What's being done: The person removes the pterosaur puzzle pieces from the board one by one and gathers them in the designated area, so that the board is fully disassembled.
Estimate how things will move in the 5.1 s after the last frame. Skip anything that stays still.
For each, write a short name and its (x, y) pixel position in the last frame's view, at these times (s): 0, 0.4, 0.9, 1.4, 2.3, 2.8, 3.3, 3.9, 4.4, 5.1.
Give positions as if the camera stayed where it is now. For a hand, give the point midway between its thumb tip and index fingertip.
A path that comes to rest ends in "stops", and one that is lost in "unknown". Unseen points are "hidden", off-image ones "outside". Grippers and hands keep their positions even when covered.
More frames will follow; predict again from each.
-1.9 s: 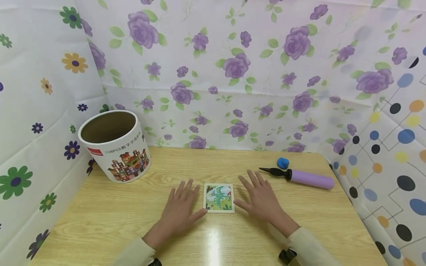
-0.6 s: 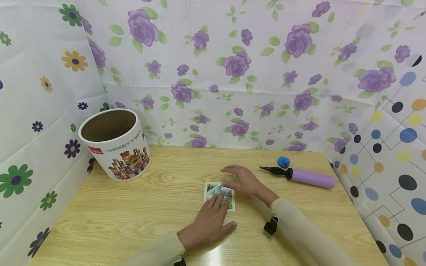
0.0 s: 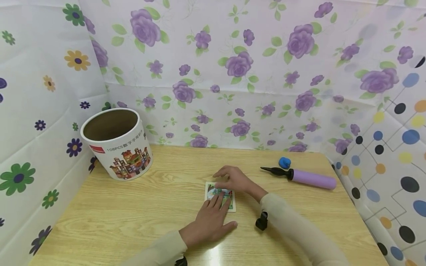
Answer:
corner puzzle piece with dark brown and green pattern: (212, 188) (212, 188) (212, 187) (212, 187) (212, 187) (215, 184) (233, 181) (244, 185) stops
right hand: (211, 180) (208, 185) (207, 186) (208, 186) (209, 183) (213, 178) (231, 175) (241, 179) (240, 181) (237, 178)

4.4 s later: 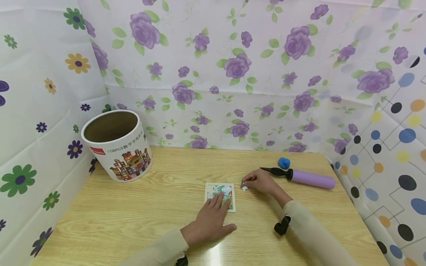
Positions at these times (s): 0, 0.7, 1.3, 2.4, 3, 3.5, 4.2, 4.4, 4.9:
edge puzzle piece with teal and white pattern: (220, 188) (220, 188) (220, 188) (219, 188) (219, 188) (218, 187) (222, 185) (232, 186) (250, 187)
right hand: (240, 181) (237, 178) (222, 179) (211, 187) (212, 187) (213, 183) (220, 179) (228, 179) (245, 181)

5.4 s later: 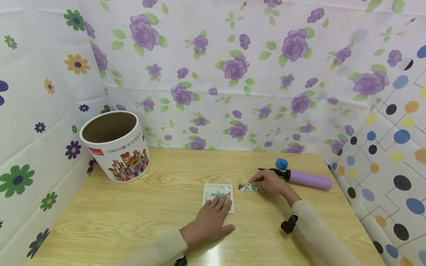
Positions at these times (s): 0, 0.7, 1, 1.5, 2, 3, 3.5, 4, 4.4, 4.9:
white corner puzzle piece with red marking: (227, 190) (227, 190) (227, 190) (227, 190) (227, 190) (227, 189) (226, 189) (235, 185) (248, 185) (261, 188)
right hand: (247, 182) (247, 182) (242, 178) (227, 180) (222, 184) (222, 186) (223, 185) (232, 181) (245, 180) (257, 182)

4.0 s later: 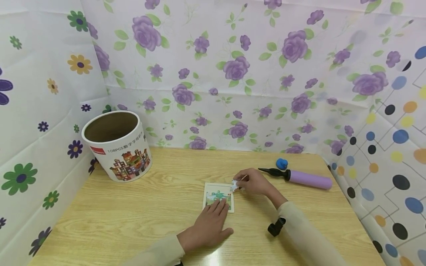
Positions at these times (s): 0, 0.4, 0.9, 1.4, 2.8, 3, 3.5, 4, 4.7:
white corner puzzle piece with red marking: (235, 185) (249, 184) (261, 188) (263, 188) hidden hidden (263, 188) stops
right hand: (232, 180) (246, 180) (257, 182) (259, 182) (236, 180) (229, 180) (215, 185) (207, 189) (205, 193)

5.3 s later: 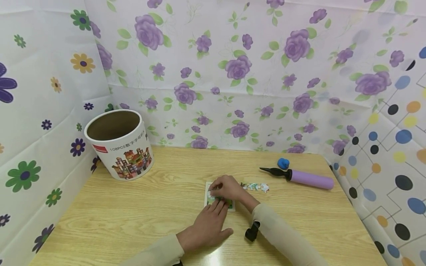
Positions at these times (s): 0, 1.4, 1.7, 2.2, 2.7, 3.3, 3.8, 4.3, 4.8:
pale blue-white edge puzzle piece: (212, 194) (241, 188) (246, 192) (244, 195) stops
right hand: (207, 190) (236, 182) (242, 186) (239, 190) (239, 191) (234, 187) (223, 187) (217, 188) (216, 190)

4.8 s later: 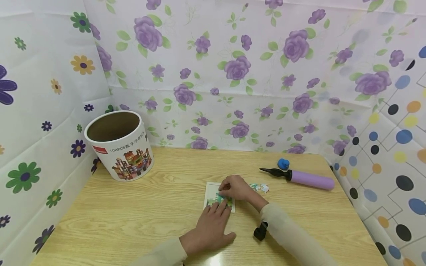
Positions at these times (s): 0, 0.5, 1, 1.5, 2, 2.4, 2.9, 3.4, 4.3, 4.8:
teal pterosaur body puzzle piece: (220, 195) (220, 195) (221, 195) (232, 192) (247, 193) (254, 196) (256, 198) (255, 199) (255, 201) hidden
right hand: (216, 191) (217, 190) (216, 189) (230, 184) (245, 186) (251, 189) (251, 191) (251, 190) (233, 186) (224, 189)

